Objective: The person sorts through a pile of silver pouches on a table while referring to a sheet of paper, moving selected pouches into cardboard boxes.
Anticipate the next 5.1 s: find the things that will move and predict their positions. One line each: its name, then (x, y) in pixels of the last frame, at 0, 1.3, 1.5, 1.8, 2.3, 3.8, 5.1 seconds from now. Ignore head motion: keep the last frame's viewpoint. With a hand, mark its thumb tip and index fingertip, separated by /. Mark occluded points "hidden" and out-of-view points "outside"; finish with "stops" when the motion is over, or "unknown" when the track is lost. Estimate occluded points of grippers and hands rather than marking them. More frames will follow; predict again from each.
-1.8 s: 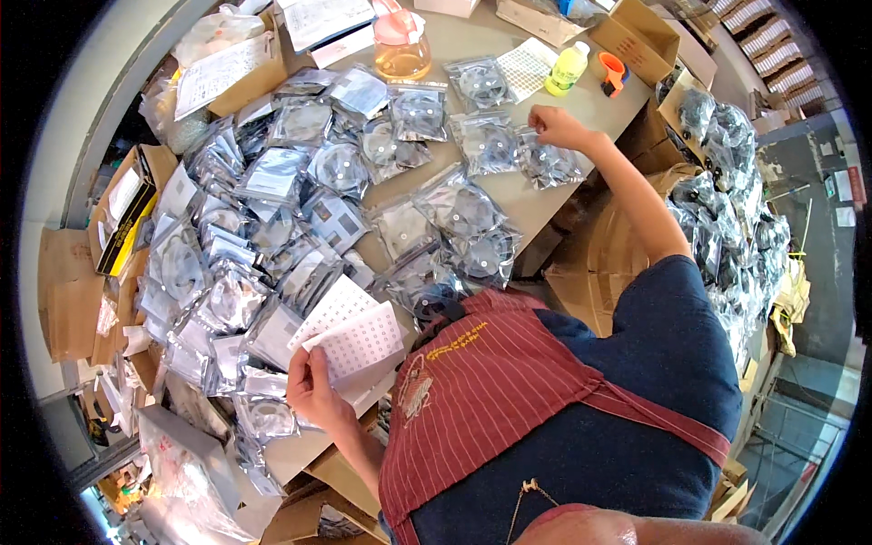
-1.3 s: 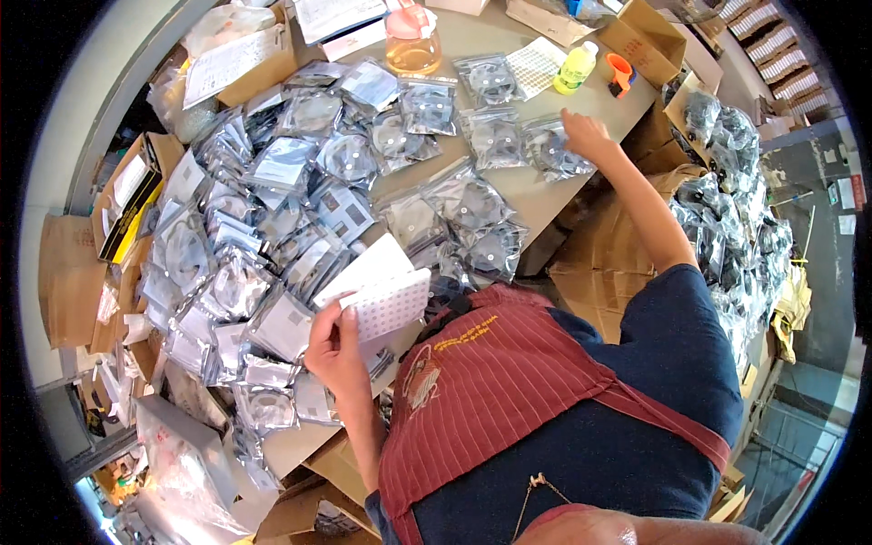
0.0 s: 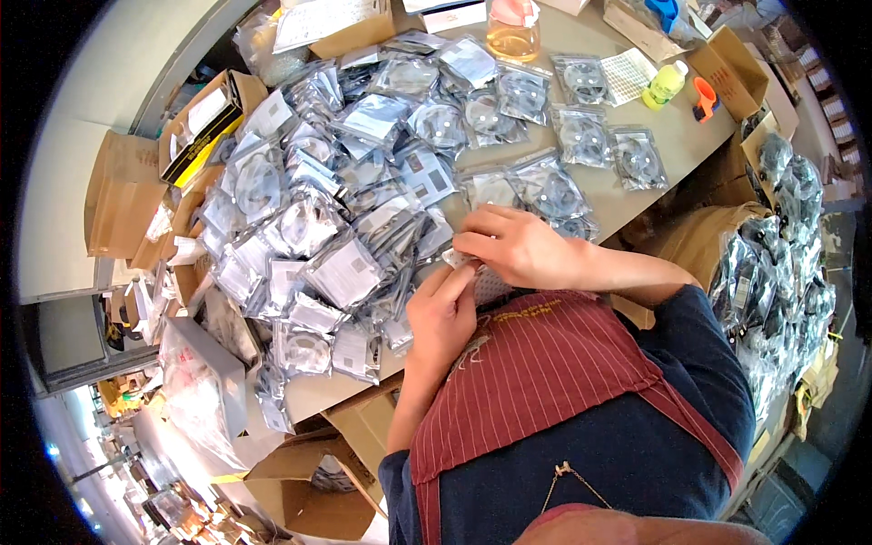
white sticker sheets: (477, 277) (395, 299) (404, 301) (426, 295) (479, 313) (466, 321) (393, 321)
bunch of silver pouches: (572, 229) (572, 229) (572, 229) (572, 229) (572, 229) (559, 240) (487, 248)
left hand: (469, 277)/(472, 267) (356, 315)/(349, 304) (367, 317)/(359, 307) (394, 303)/(391, 293) (463, 312)/(466, 304) (434, 324)/(433, 312) (356, 342)/(357, 337)
right hand: (488, 255)/(471, 248) (508, 195)/(501, 186) (517, 233)/(501, 228) (513, 255)/(503, 246) (479, 291)/(473, 277) (579, 224)/(580, 218) (506, 280)/(533, 232)

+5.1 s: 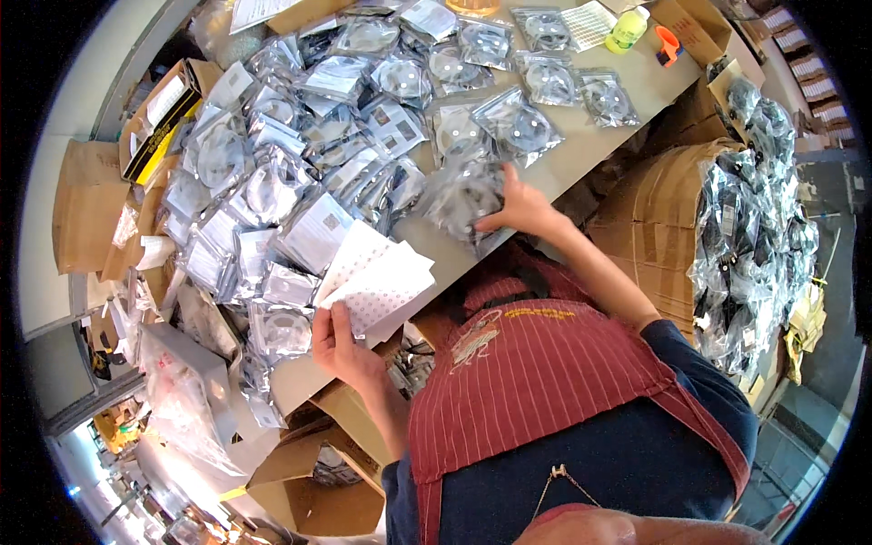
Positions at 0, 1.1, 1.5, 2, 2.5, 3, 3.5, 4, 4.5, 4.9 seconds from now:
white sticker sheets: (373, 278) (390, 295) (412, 311) (406, 334) (405, 355) (399, 466) (401, 496) (333, 419) (348, 351) (342, 306)
bunch of silver pouches: (463, 196) (512, 127) (513, 152) (463, 148) (458, 146) (484, 233) (412, 411) hidden hidden hidden
bunch of silver pouches: (608, 98) (608, 98) (608, 98) (608, 98) (608, 98) (608, 98) (608, 98) (605, 101) (579, 96) (540, 97)
left hand: (337, 307)/(337, 302) (361, 337)/(365, 331) (387, 355)/(389, 349) (395, 378)/(394, 371) (396, 399)/(395, 391) (407, 502)/(402, 497) (411, 527)/(401, 521) (334, 458)/(325, 446) (326, 390)/(320, 377) (322, 349)/(319, 339)
right hand: (487, 226)/(508, 177) (533, 144)/(504, 96) (548, 156)/(512, 116) (484, 156)/(468, 118) (477, 151)/(462, 116) (515, 207)/(481, 187) (443, 332)/(419, 317) (610, 107)/(595, 64) (606, 115)/(600, 101) (557, 100)/(539, 78)

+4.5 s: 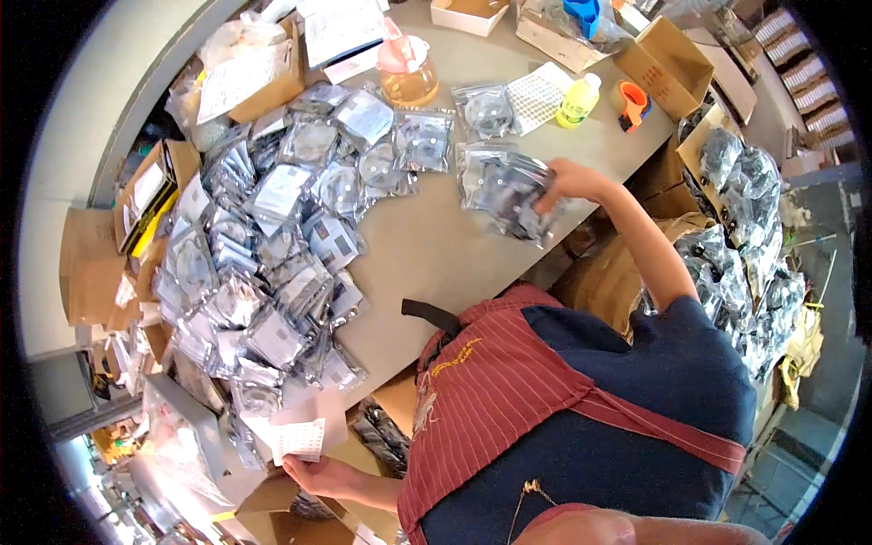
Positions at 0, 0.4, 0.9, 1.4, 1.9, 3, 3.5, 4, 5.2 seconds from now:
white sticker sheets: (300, 432) (291, 403) (292, 372) (302, 386) (370, 511) (328, 430) (335, 441) (338, 449) (374, 527)
bunch of silver pouches: (515, 193) (474, 197) (479, 119) (465, 235) (341, 410) hidden hidden hidden hidden
silver pouch with round part: hidden hidden hidden hidden hidden (465, 253) (473, 206) (536, 211) (536, 211)
left hand: (283, 460)/(280, 449) (276, 436)/(276, 426) (272, 404)/(276, 397) (283, 419)/(286, 410) (365, 541)/(354, 534) (301, 459)/(297, 443) (315, 469)/(311, 454) (322, 480)/(314, 467) outside/(363, 541)
right hand: (542, 214)/(541, 193) (492, 199)/(477, 172) (497, 116)/(488, 98) (498, 241)/(476, 223) (371, 375)/(361, 370) (514, 246)/(471, 238) (512, 218)/(506, 200) (452, 275)/(448, 260) (430, 405)/(431, 413)

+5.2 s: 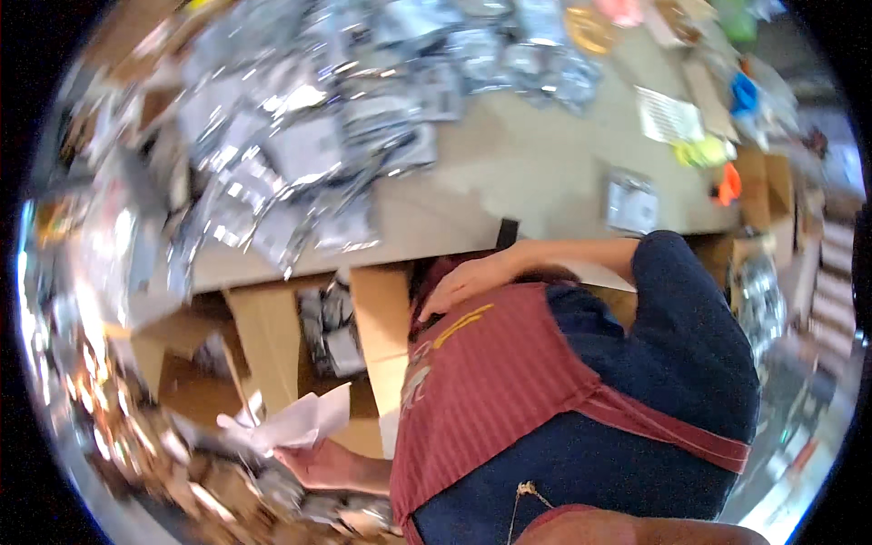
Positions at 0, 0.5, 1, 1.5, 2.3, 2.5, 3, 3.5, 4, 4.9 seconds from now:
white sticker sheets: (290, 422) (289, 309) (279, 287) (278, 275) (294, 305) (290, 337) (281, 435) (302, 329) (338, 286) (343, 241)
bunch of silver pouches: (575, 79) (575, 79) (568, 87) (538, 141) (520, 113) (480, 108) (280, 355) hidden hidden hidden
silver pouch with round part: (632, 202) (632, 202) (632, 202) (632, 202) (632, 202) (632, 202) (632, 202) (632, 202) (622, 221) (618, 295)
left hand: (277, 452)/(270, 433) (236, 326)/(239, 301) (245, 314)/(239, 299) (238, 302)/(238, 286) (260, 337)/(256, 321) (253, 373)/(246, 355) (273, 474)/(258, 459) (267, 356)/(269, 350) (288, 302)/(288, 291) (299, 227)/(305, 203)
right hand: (444, 313)/(430, 321) (532, 287)/(529, 278) (565, 82)/(586, 59) (542, 107)/(542, 94) (504, 81)/(505, 80) (484, 82)/(477, 76) (333, 307)/(317, 295) (571, 232)/(561, 208) (620, 246)/(627, 199) (601, 278)/(589, 274)

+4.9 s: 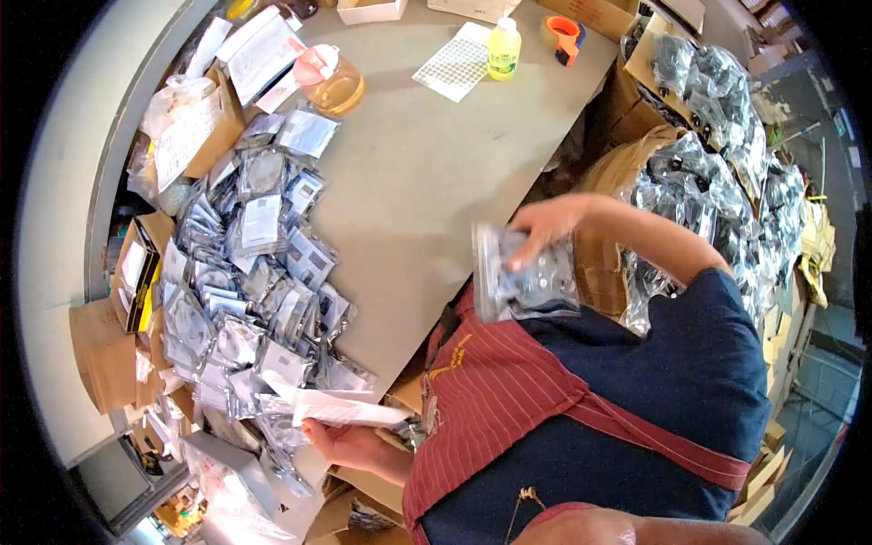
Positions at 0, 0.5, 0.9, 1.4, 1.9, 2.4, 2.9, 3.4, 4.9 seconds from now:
white sticker sheets: (335, 406) (320, 394) (326, 364) (315, 373) (324, 397) (315, 402) (308, 402) (305, 401) (293, 406)
silver pouch with round part: (526, 274) (401, 397) (413, 403) (433, 412) (461, 424) (441, 358) (451, 374) (408, 427) (415, 341)
left hand: (302, 422)/(299, 404) (283, 410)/(284, 388) (288, 368)/(290, 356) (279, 374)/(280, 357) (290, 398)/(292, 380) (277, 415)/(278, 393) (274, 409)/(273, 389) (268, 411)/(269, 388) (267, 422)/(266, 400)
right hand: (511, 268)/(518, 260) (401, 387)/(391, 380) (511, 334)/(505, 315) (455, 350)/(449, 327) (542, 454)/(463, 371) (497, 292)/(443, 260) (459, 330)/(434, 322) (412, 434)/(379, 400) (485, 252)/(450, 222)

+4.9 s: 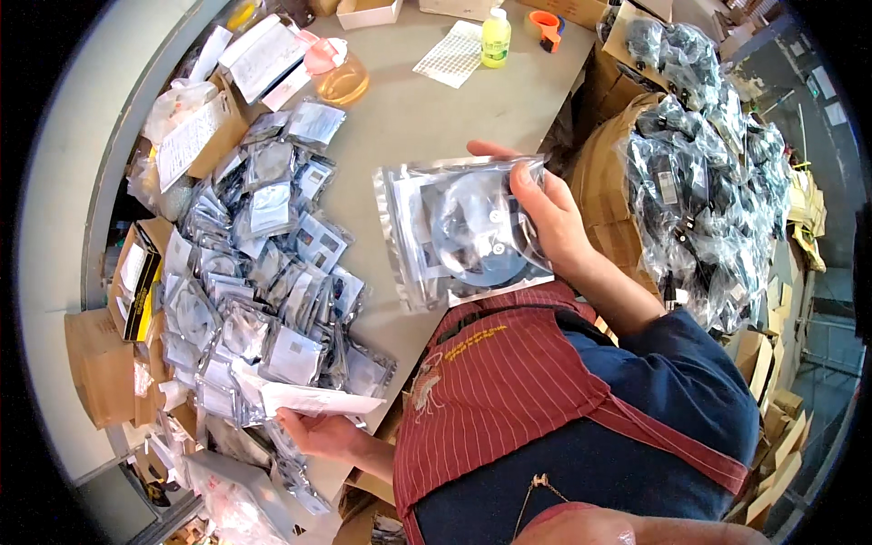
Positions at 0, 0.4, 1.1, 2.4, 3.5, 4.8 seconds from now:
white sticker sheets: (308, 398) (352, 411) (360, 410) (446, 504) (421, 393) (445, 411)
silver pouch with round part: (466, 232) (448, 247) (350, 344) (494, 516) (582, 460) (553, 400)
left hand: (280, 416)/(277, 394) (301, 390)/(313, 388) (318, 413)/(313, 393) (438, 512)/(429, 507) (426, 412)/(415, 398) (449, 427)/(437, 414)
right hand: (515, 165)/(475, 154) (497, 175)/(444, 183) (367, 304)/(326, 275) (477, 498)/(491, 513) (573, 457)/(565, 460) (453, 436)/(441, 441)

